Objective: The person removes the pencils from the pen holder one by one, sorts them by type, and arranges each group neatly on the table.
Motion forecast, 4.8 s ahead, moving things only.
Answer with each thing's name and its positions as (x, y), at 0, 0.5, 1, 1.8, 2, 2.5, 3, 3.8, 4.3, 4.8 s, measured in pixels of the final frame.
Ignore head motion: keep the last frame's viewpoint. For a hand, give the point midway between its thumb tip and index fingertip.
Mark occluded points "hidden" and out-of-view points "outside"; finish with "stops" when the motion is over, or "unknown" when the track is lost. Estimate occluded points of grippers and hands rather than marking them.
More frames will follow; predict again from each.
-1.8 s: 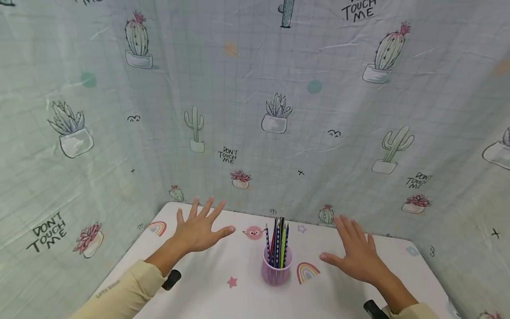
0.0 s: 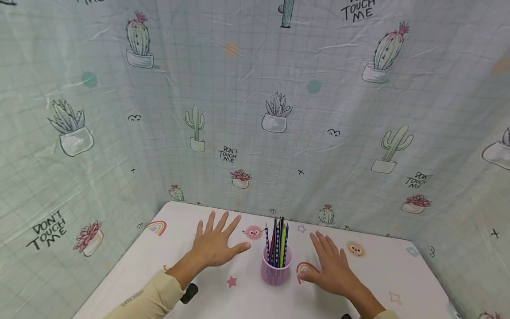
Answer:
blue pencil with white dots: (268, 244) (268, 244) (268, 244) (268, 244) (268, 244) (269, 243) (269, 244) (268, 242) (266, 229) (256, 213)
left hand: (242, 231) (251, 235) (259, 236) (265, 235) (266, 233) (269, 232) (269, 230) (267, 224) (263, 206) (253, 192)
right hand: (303, 254) (293, 259) (287, 258) (278, 255) stops

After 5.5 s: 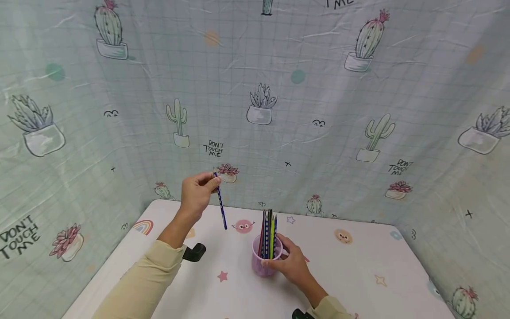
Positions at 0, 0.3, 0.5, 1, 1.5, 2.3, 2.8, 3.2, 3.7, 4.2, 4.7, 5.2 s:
blue pencil with white dots: (221, 201) (211, 202) (207, 205) (195, 210) (184, 222) (177, 239) (174, 246) (174, 252) (175, 255) (174, 258) (172, 261) (171, 264)
left hand: (218, 178) (210, 181) (206, 184) (196, 188) (189, 199) (184, 216) (181, 223) (181, 228) (182, 231) (181, 234) (181, 238) (180, 242)

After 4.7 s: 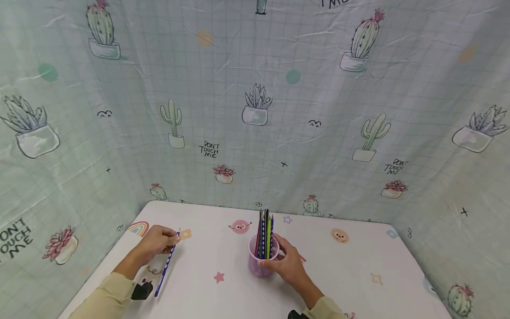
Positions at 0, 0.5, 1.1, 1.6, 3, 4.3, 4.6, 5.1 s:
blue pencil with white dots: (167, 263) (166, 267) (164, 269) (164, 270) (162, 274) (167, 274) stops
left hand: (176, 240) (175, 244) (174, 246) (173, 248) (173, 253) (179, 246) (196, 241) (213, 239)

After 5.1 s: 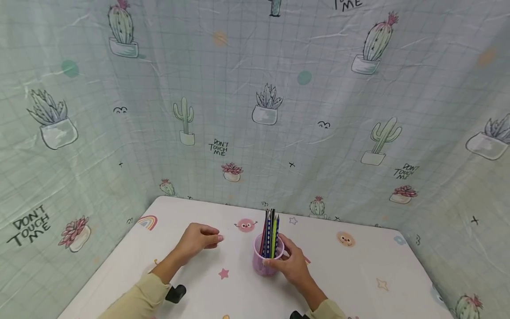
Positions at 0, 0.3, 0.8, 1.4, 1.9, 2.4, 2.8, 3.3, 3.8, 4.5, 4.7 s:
black and grey striped pencil: hidden hidden hidden hidden hidden hidden hidden (266, 234) (264, 232) (274, 204) (279, 195)
left hand: (219, 236) (226, 237) (241, 241) (259, 240) (269, 243) stops
right hand: (269, 246) (269, 246) (269, 246) (268, 246) (270, 245) (273, 247) (284, 226) (263, 213) (265, 211) (283, 178) (291, 169)

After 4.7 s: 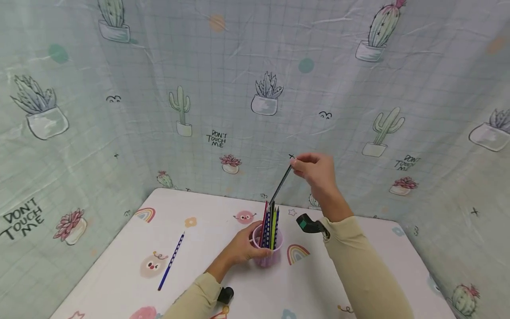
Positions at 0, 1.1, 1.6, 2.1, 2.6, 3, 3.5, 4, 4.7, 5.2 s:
black and grey striped pencil: (279, 188) (322, 200) (326, 219) (328, 231) (327, 240) (326, 247) (326, 254) (326, 260) (323, 266) (322, 268)
right hand: (292, 161) (321, 169) (322, 185) (324, 198) (321, 208) (321, 214) (319, 222) (318, 228) (316, 233) (315, 237)

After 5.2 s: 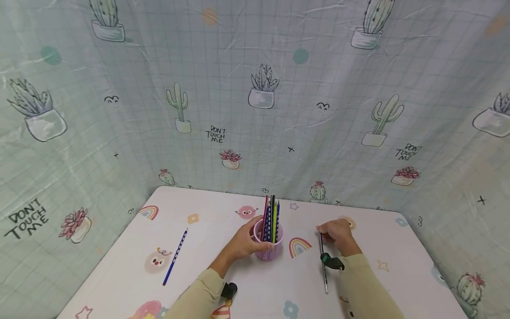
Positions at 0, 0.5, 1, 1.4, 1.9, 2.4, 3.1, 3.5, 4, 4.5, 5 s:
left hand: (269, 233) (269, 232) (269, 232) (269, 232) (269, 231) (269, 231) (269, 231) (270, 231) (263, 214) (265, 210) (265, 205)
right hand: (317, 230) (317, 231) (317, 232) (320, 233) (311, 227) (286, 231) (269, 235) (266, 238) stops

